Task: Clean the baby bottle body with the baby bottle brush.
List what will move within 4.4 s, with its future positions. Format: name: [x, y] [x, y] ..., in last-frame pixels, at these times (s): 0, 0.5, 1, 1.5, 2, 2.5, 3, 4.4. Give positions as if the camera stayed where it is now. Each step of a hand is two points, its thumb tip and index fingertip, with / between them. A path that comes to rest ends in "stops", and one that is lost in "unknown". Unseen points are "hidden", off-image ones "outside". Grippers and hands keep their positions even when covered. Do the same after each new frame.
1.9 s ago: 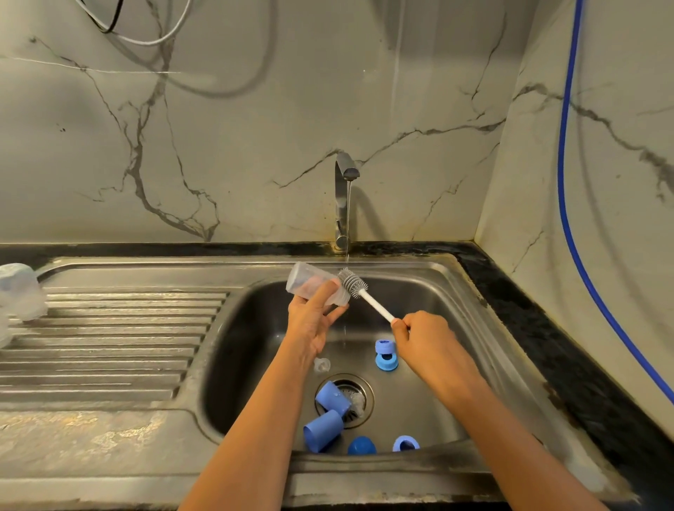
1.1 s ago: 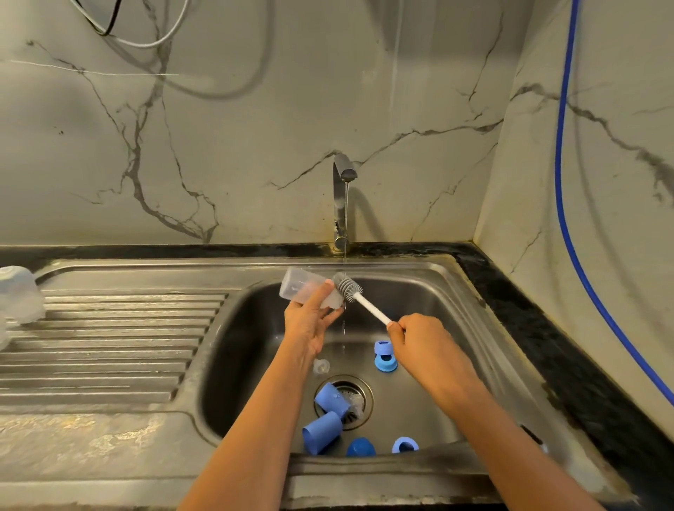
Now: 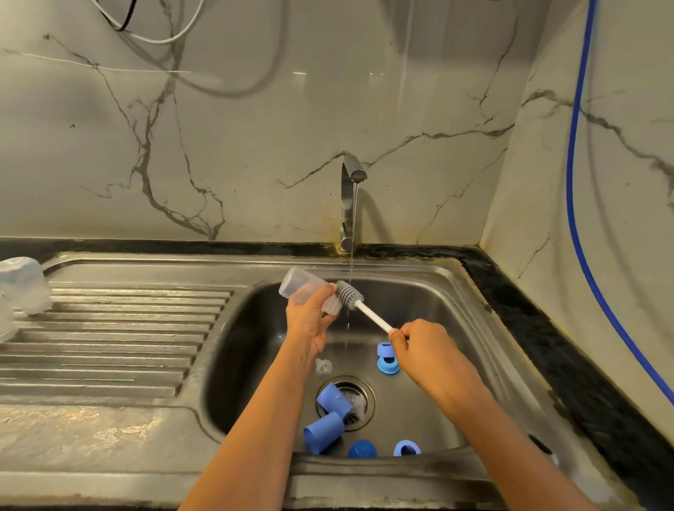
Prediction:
clear plastic baby bottle: [307, 290] [302, 291] [304, 290] [303, 294] [305, 294] [306, 294] [318, 290] [338, 285]
grey and white bottle brush: [386, 328] [381, 327] [384, 330] [387, 333] [386, 332] [384, 333] [392, 331] [420, 324]
left hand: [337, 289]/[319, 286] [323, 281]/[317, 288] [332, 287]/[308, 284] [328, 282]/[304, 290] [328, 283]/[310, 287] [326, 282]/[312, 286] [324, 286]/[318, 287] [329, 283]/[347, 292]
right hand: [396, 327]/[402, 353] [391, 326]/[394, 351] [391, 328]/[396, 351] [394, 331]/[401, 355] [394, 331]/[400, 355] [391, 332]/[395, 354] [401, 332]/[406, 355] [428, 325]/[433, 334]

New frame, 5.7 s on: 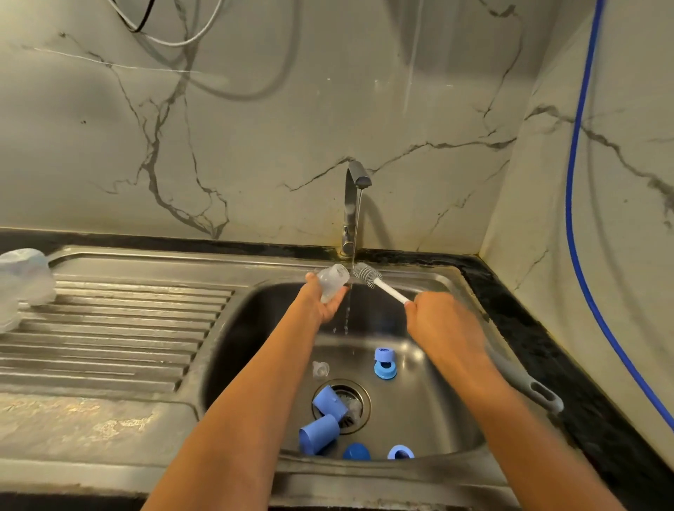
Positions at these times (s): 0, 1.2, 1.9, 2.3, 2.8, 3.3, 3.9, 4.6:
clear plastic baby bottle: [331, 281] [338, 323] [327, 330] [330, 325] [321, 316] [331, 318] [330, 317] [323, 319]
grey and white bottle brush: [403, 299] [378, 345] [369, 344] [369, 345] [367, 345] [370, 339] [369, 339] [370, 349]
left hand: [321, 267]/[331, 282] [339, 310]/[318, 312] [326, 318]/[308, 321] [329, 314]/[313, 314] [318, 306]/[305, 304] [329, 308]/[319, 306] [328, 308]/[314, 304] [319, 309]/[307, 306]
right hand: [414, 299]/[417, 306] [388, 341]/[389, 357] [379, 345]/[376, 363] [377, 345]/[379, 364] [374, 346]/[373, 365] [376, 339]/[373, 357] [376, 339]/[376, 360] [379, 351]/[381, 372]

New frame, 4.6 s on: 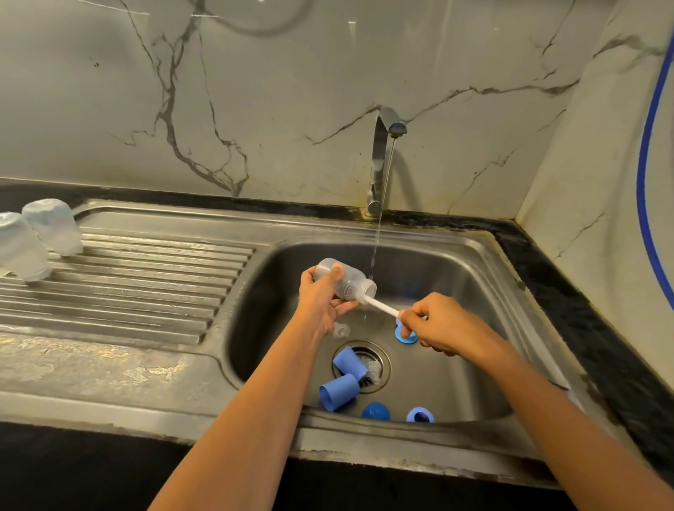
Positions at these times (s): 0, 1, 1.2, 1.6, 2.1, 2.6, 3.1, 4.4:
grey and white bottle brush: [395, 313] [399, 299] [415, 293] [416, 285] [394, 304] [394, 304] [402, 298] [400, 300]
left hand: [343, 270]/[330, 267] [342, 268]/[328, 271] [344, 270]/[330, 274] [336, 269]/[322, 274] [352, 268]/[338, 265] [353, 270]/[341, 268] [358, 266]/[345, 265] [343, 262]/[331, 260]
right hand: [405, 315]/[405, 336] [407, 293]/[410, 307] [421, 288]/[423, 291] [433, 300]/[432, 296] [400, 304]/[405, 317] [406, 309]/[402, 328] [411, 299]/[407, 314] [408, 302]/[405, 324]

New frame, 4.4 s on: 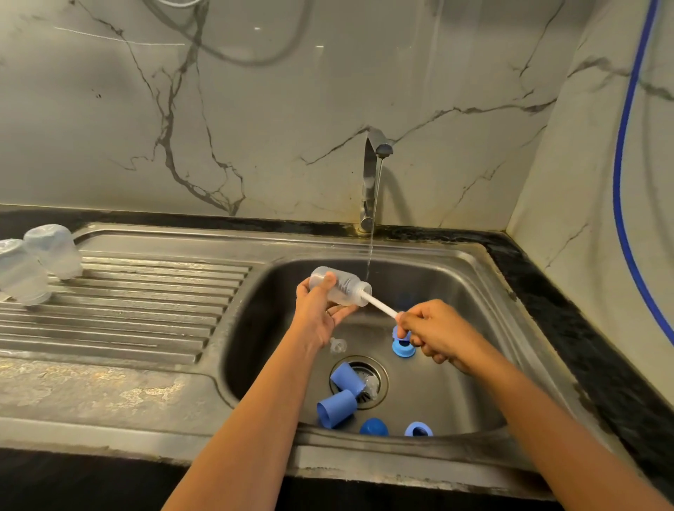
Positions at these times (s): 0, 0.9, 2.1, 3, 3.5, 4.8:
clear plastic baby bottle: [341, 287] [343, 297] [343, 289] [338, 297] [331, 266] [365, 256]
grey and white bottle brush: [393, 314] [393, 299] [391, 318] [405, 320] [453, 299] [445, 321]
left hand: [337, 278]/[325, 276] [338, 283]/[338, 291] [338, 280]/[326, 278] [334, 285]/[323, 290] [340, 261]/[321, 240] [354, 250]/[362, 271]
right hand: [401, 315]/[399, 337] [422, 320]/[418, 317] [398, 321]/[394, 344] [412, 322]/[413, 339] [465, 298]/[465, 296] [460, 322]/[457, 320]

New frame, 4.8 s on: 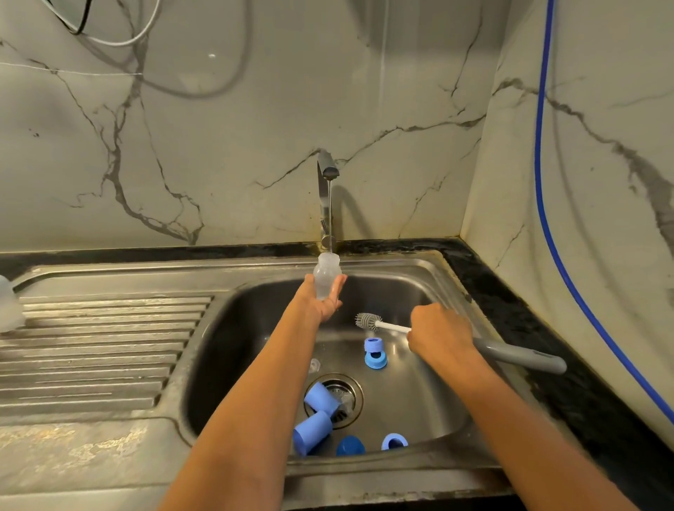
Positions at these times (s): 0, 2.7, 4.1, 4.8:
left hand: [315, 270]/[327, 288] [315, 272]/[330, 281] [328, 274]/[310, 245] [320, 263]/[329, 270]

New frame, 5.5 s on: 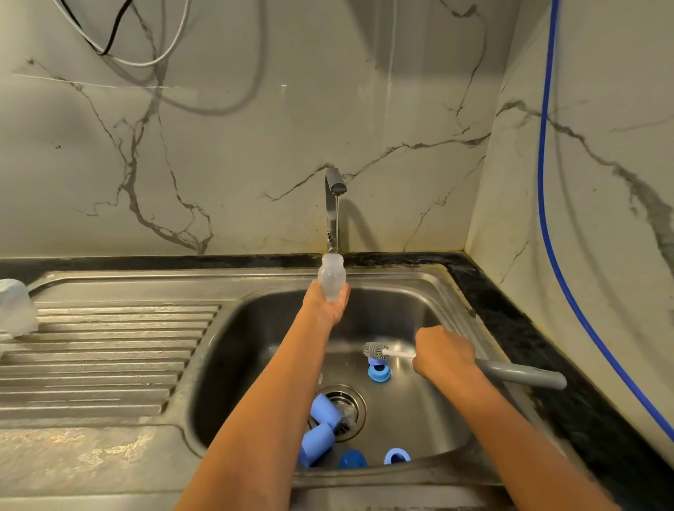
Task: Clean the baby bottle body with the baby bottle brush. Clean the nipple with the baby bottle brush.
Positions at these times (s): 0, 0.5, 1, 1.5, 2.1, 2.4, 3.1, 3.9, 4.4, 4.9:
clear plastic baby bottle: [332, 276] [331, 281] [337, 264] [331, 275] [279, 241] [231, 274] outside outside outside outside
grey and white bottle brush: [412, 355] [414, 353] [412, 356] [415, 355] [394, 356] [343, 348] [174, 363] [181, 361] [287, 341] [387, 351]
left hand: [326, 278]/[333, 285] [325, 284]/[330, 293] [330, 267]/[342, 282] [327, 263]/[311, 268] [291, 253]/[271, 225] [243, 277]/[222, 247] outside outside [142, 312]/[116, 287] [292, 344]/[280, 320]
right hand: [428, 352]/[423, 345] [427, 352]/[425, 346] [427, 353]/[424, 348] [428, 352]/[427, 349] [410, 355]/[409, 348] [349, 348]/[354, 350] [166, 364]/[184, 363] [178, 362]/[192, 365] [290, 345]/[295, 347] [391, 355]/[399, 354]

